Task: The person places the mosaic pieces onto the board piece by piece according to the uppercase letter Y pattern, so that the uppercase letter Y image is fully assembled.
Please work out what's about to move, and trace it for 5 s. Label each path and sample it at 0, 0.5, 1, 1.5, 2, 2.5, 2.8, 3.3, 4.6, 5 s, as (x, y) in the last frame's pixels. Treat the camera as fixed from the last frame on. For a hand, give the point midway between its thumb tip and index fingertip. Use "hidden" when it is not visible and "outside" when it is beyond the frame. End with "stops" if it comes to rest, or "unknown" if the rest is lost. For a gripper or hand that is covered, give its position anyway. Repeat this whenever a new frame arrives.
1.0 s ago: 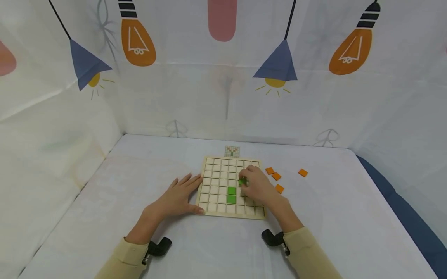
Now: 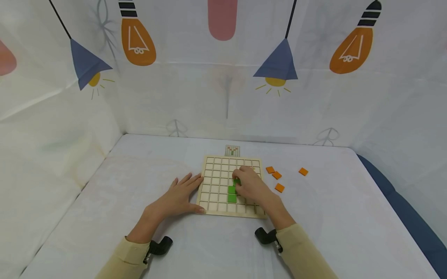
right hand: (236, 184) (236, 187) (236, 188) (233, 186) (232, 185) (231, 185) (233, 185) (237, 184) (262, 173) (268, 171)

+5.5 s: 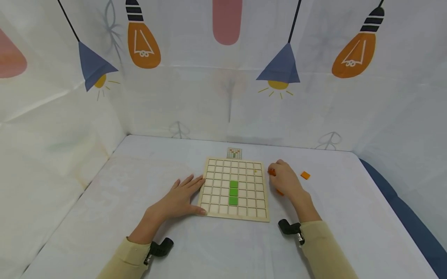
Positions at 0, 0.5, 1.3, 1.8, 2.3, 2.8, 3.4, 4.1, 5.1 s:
orange square mosaic tile: (272, 172) (272, 172) (271, 171) (271, 171) (265, 171) (258, 171) (247, 171) (234, 170) (224, 170)
right hand: (272, 175) (272, 175) (272, 175) (271, 175) (265, 174) (257, 175) (246, 175) (232, 175) (223, 174)

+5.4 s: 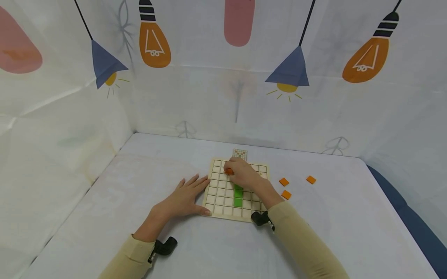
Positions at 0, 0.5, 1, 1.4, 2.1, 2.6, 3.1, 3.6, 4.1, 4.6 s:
right hand: (227, 175) (225, 173) (224, 171) (223, 170) (224, 171) (223, 171) (226, 172) (236, 173) (247, 177) (262, 175)

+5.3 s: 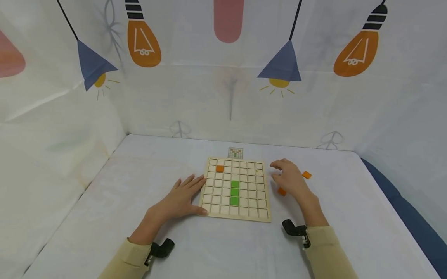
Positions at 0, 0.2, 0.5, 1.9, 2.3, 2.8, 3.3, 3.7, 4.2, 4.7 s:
orange square mosaic tile: (279, 178) (279, 178) (279, 178) (279, 177) (277, 176) (270, 176) (262, 176) (258, 174) (252, 175) (248, 175)
right hand: (274, 172) (277, 173) (280, 176) (281, 180) (279, 179) (272, 178) (264, 178) (259, 177) (253, 177) (248, 178)

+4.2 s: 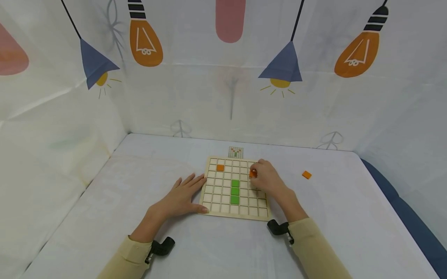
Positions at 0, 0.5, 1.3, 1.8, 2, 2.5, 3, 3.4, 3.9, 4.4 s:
orange square mosaic tile: (253, 174) (248, 175) (241, 175) (237, 174) (236, 175) (235, 174) (233, 174) (231, 174) stops
right hand: (254, 176) (249, 178) (240, 178) (237, 177) (236, 177) (235, 178) (233, 178) (230, 177) stops

